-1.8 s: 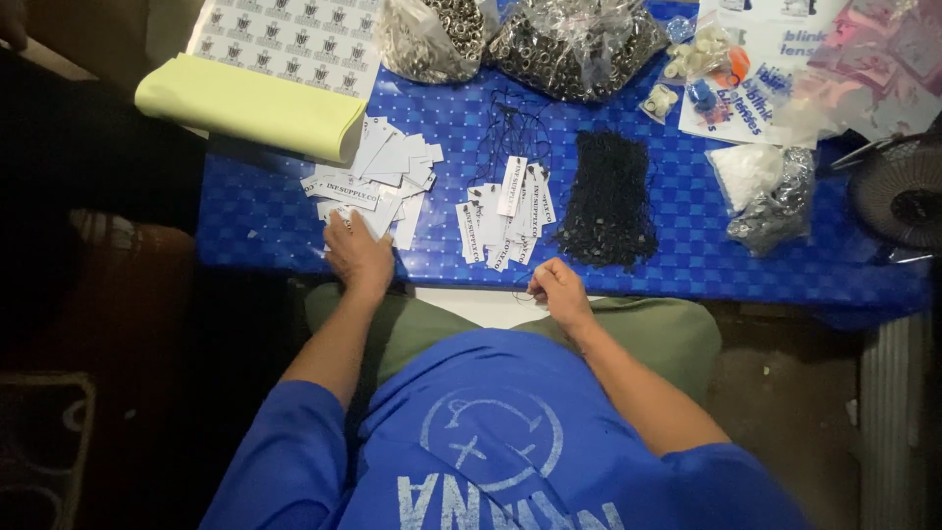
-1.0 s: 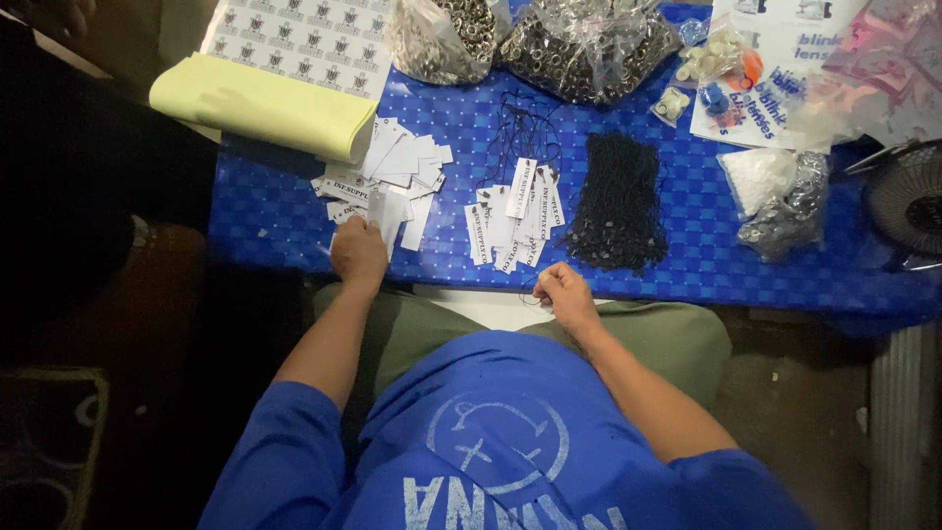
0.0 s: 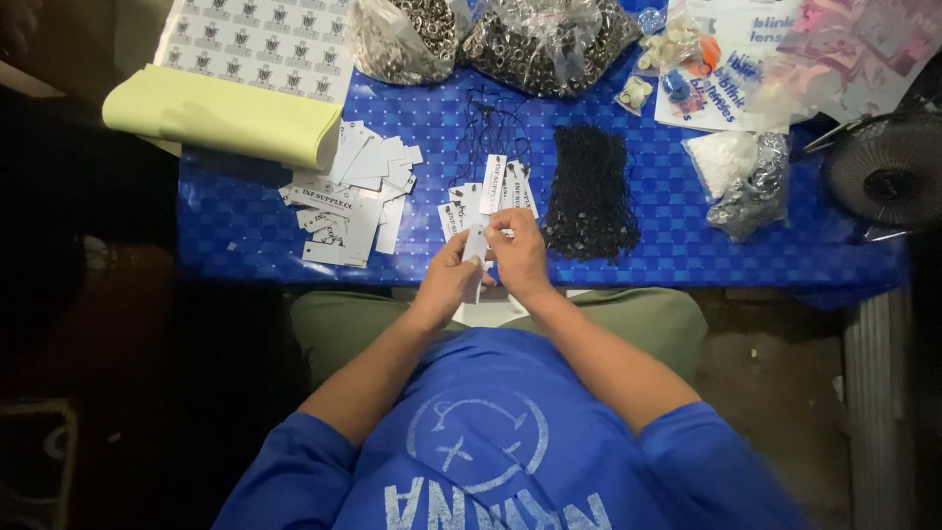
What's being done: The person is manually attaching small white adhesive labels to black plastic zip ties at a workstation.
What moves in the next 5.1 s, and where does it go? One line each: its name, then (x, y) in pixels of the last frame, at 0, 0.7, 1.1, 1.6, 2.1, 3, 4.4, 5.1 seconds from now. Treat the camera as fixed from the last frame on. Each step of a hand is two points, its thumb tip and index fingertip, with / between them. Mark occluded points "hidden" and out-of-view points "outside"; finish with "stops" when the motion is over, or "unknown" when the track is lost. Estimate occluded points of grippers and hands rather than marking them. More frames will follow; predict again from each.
white printed hang tag: (474, 262) (471, 271) (475, 275) (473, 277) (473, 278) (481, 265) (509, 261) (512, 245)
black string tie: (490, 244) (488, 243) (480, 250) (480, 247) (482, 245) (469, 257) hidden hidden
left hand: (477, 258)/(477, 228) (475, 247)/(484, 241) (478, 261)/(470, 238) (479, 256)/(479, 242) (467, 245)/(481, 244) (463, 245)/(469, 253) (469, 249)/(460, 224) (464, 256)/(467, 260)
right hand: (490, 231)/(494, 230) (492, 242)/(495, 244) (487, 245)/(492, 246) (491, 242)/(491, 247) (489, 244)/(490, 248) (473, 282)/(468, 245) (497, 275)/(497, 247) (514, 257)/(512, 241)

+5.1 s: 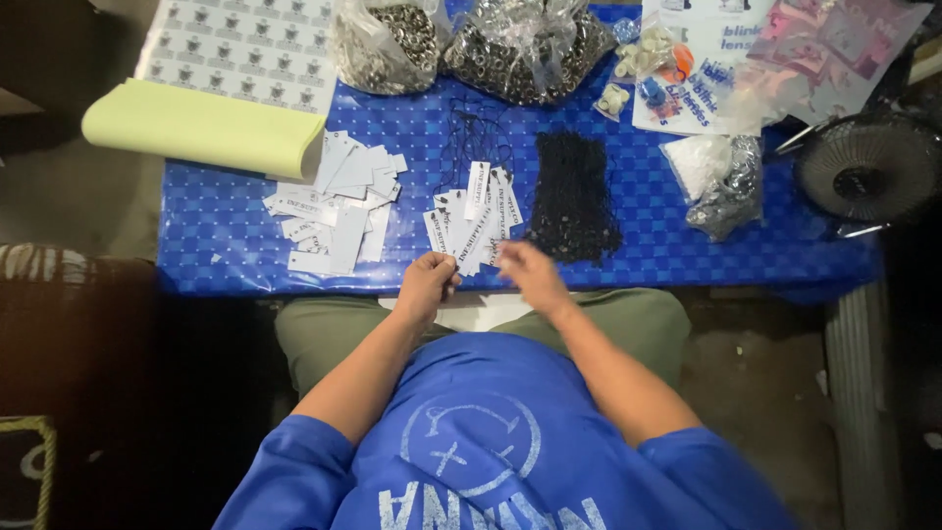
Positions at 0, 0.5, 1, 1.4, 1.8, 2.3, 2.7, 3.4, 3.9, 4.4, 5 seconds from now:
white printed hang tag: (499, 250) (501, 238) (503, 230) (516, 235) (514, 260) (512, 223) (492, 133) (469, 222) stops
black string tie: hidden (482, 277) (477, 261) (477, 263) (480, 270) (467, 202) hidden hidden hidden hidden hidden
left hand: (452, 263)/(455, 266) (474, 280)/(477, 282) (482, 266)/(477, 260) (491, 271)/(483, 261) (483, 277)/(475, 285) (439, 228)/(431, 212) (412, 247)/(408, 237) (442, 274)/(440, 258) (446, 286)/(436, 259) (446, 297)/(439, 263) (445, 297)/(439, 266)
right hand: (501, 262)/(499, 246) (490, 252)/(487, 260) (486, 249)/(487, 255) (494, 249)/(496, 248) (523, 255)/(525, 242) (532, 230)/(519, 214) (501, 183)/(499, 138) (584, 254)/(585, 243) (571, 258)/(576, 244) (573, 256)/(575, 248) (565, 219)/(565, 215)

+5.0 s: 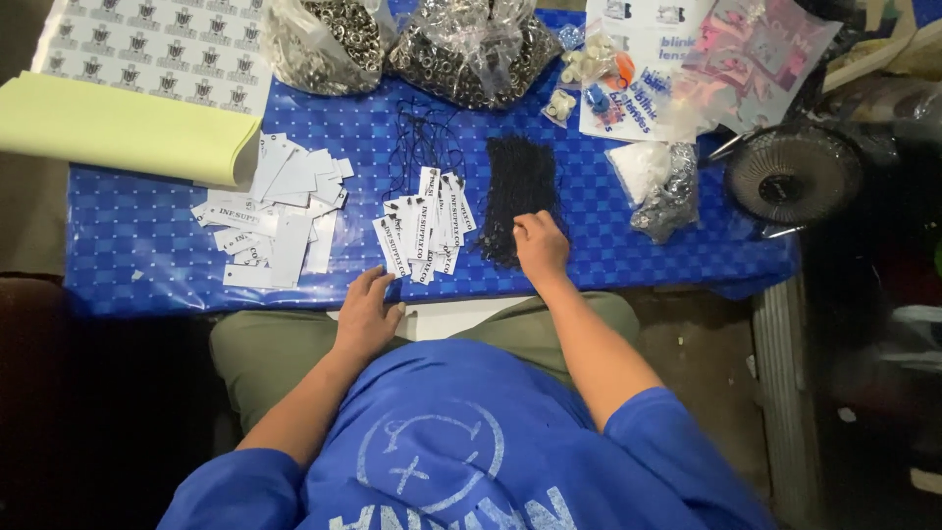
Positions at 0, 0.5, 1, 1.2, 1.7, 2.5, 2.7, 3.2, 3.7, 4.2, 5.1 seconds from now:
black string tie: hidden hidden (523, 241) (527, 242) (529, 263) (504, 297) (489, 307) (466, 290) (456, 292) (445, 310) (478, 305)
left hand: (398, 310)/(391, 278) (399, 306)/(390, 277) (400, 306)/(391, 277) (400, 306)/(391, 278) (399, 306)/(390, 280) (482, 307)/(479, 283) (484, 322)/(489, 309) (411, 282)/(414, 287) (424, 290)/(421, 292) (448, 301)/(442, 324) (298, 264)/(265, 248)
right hand: (517, 228)/(517, 223) (528, 228)/(528, 230) (527, 240)/(523, 237) (536, 238)/(531, 234) (537, 258)/(537, 258) (525, 288)/(524, 284) (498, 301)/(497, 296) (524, 280)/(526, 275) (509, 286)/(507, 268) (445, 313)/(446, 310) (484, 287)/(482, 291)

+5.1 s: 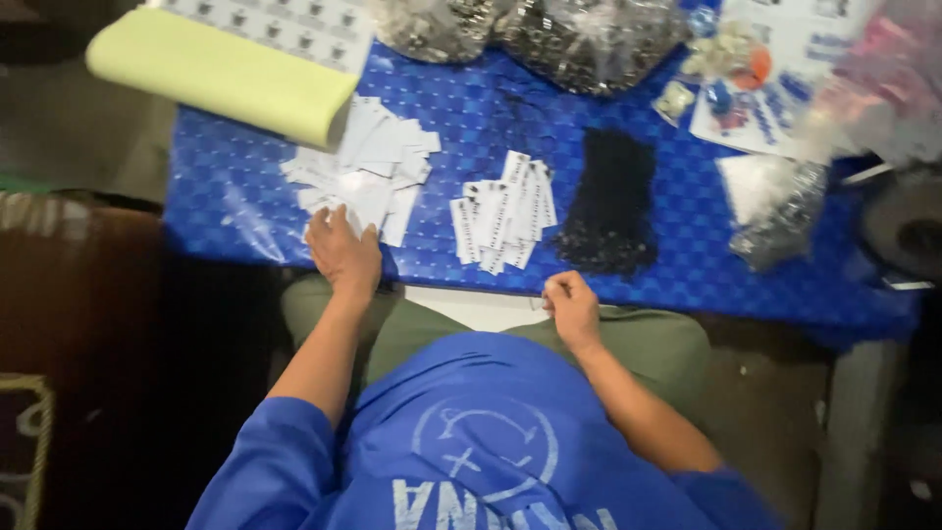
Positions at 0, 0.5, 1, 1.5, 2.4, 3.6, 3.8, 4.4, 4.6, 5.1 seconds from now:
white printed hang tag: (368, 213) (366, 216) (340, 187) (400, 208) (460, 259) (501, 292) (498, 295) (491, 306) stops
black string tie: (540, 302) (534, 303) (535, 305) (535, 304) (536, 302) (510, 268) (504, 271) stops
left hand: (369, 231)/(342, 211) (378, 240)/(352, 232) (343, 204)/(343, 214) (412, 233)/(369, 194) (442, 255)/(456, 237) (504, 269)/(511, 262) (495, 270)/(499, 270) (492, 272)/(492, 275) stops
right hand: (549, 285)/(547, 289) (545, 285)/(543, 289) (544, 285)/(544, 288) (544, 287)/(543, 289) (543, 287)/(542, 291) (517, 267)/(516, 270) (510, 277)/(508, 282) stops

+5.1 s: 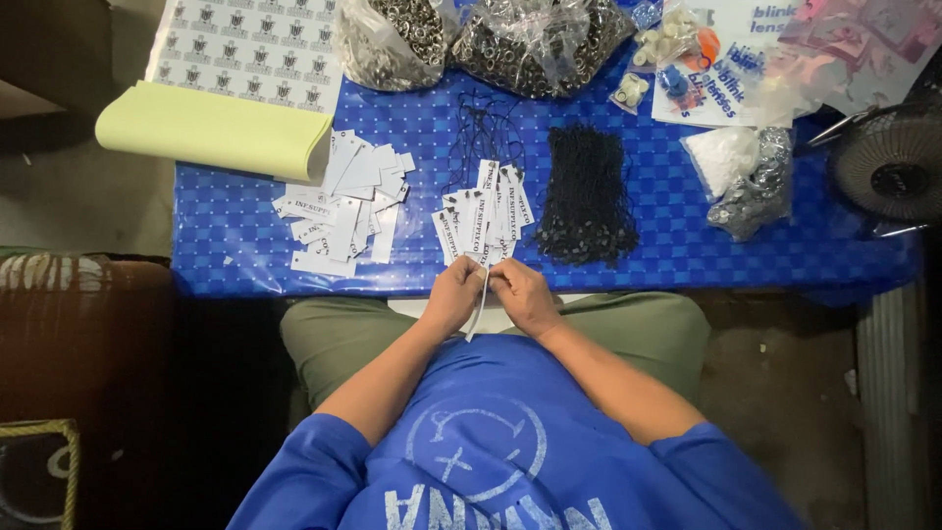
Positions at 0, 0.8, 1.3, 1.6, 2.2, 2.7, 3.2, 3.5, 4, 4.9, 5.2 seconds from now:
white printed hang tag: (478, 302) (504, 243) (544, 214) (545, 215) (548, 247) (551, 217) (560, 228) (565, 231) (547, 244) (508, 204) (494, 219)
black string tie: (486, 271) (469, 272) (470, 263) (473, 267) (512, 241) (515, 248) (525, 257) (523, 249) (511, 265) hidden hidden
left hand: (478, 273)/(481, 278) (420, 261)/(422, 261) (398, 271)/(404, 273) (406, 275)/(413, 275) (419, 281)/(426, 287) (411, 278)/(416, 285) (412, 281)/(418, 287) (412, 281)/(418, 287) (391, 275)/(398, 279) stops
right hand: (490, 275)/(489, 277) (502, 271)/(505, 273) (532, 243)/(531, 249) (541, 242)/(542, 239) (538, 236)/(540, 235) (539, 242)/(540, 244) (540, 246)/(554, 223) (568, 227)/(570, 214) (555, 235)/(564, 216) (498, 246)/(521, 204) (511, 261)/(506, 244)

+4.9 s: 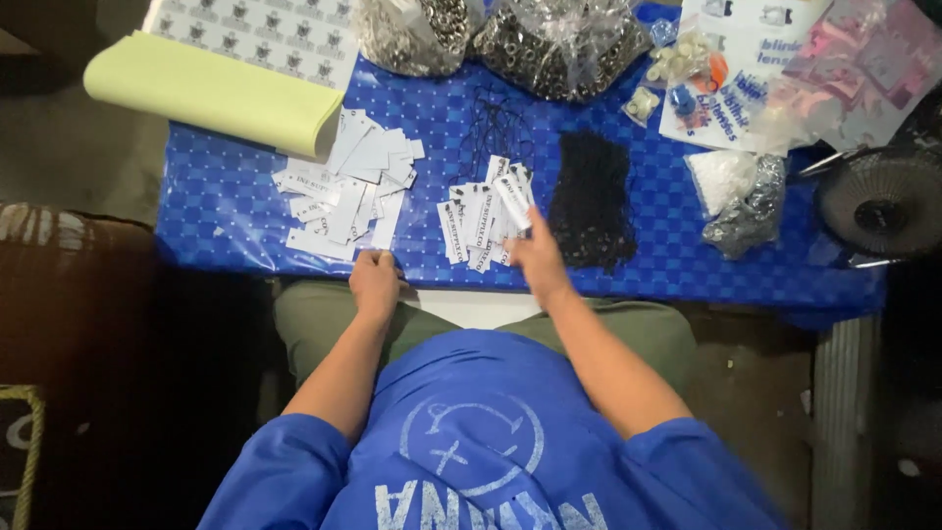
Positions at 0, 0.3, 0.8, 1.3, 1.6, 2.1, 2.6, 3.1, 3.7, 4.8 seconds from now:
white printed hang tag: (514, 202) (498, 215) stops
black string tie: hidden hidden hidden hidden (568, 192) (585, 198) (602, 229) (533, 283) (511, 277) (504, 300)
left hand: (389, 258)/(391, 261) (392, 261)/(388, 263) (428, 278)/(412, 263) (430, 280)/(413, 268) (432, 279)/(414, 268) (431, 279)/(415, 266) (431, 274)/(417, 264) (500, 302)/(502, 298) (459, 271)/(456, 273) (422, 247)/(415, 232)
right hand: (501, 242)/(526, 203) (509, 259)/(506, 242) (590, 198)/(588, 191) (553, 191)/(559, 190) (567, 187)/(569, 189) (597, 186)/(595, 185) (612, 222)/(613, 215) (543, 276)/(539, 270) (568, 265)/(568, 257) (509, 291)/(507, 292)

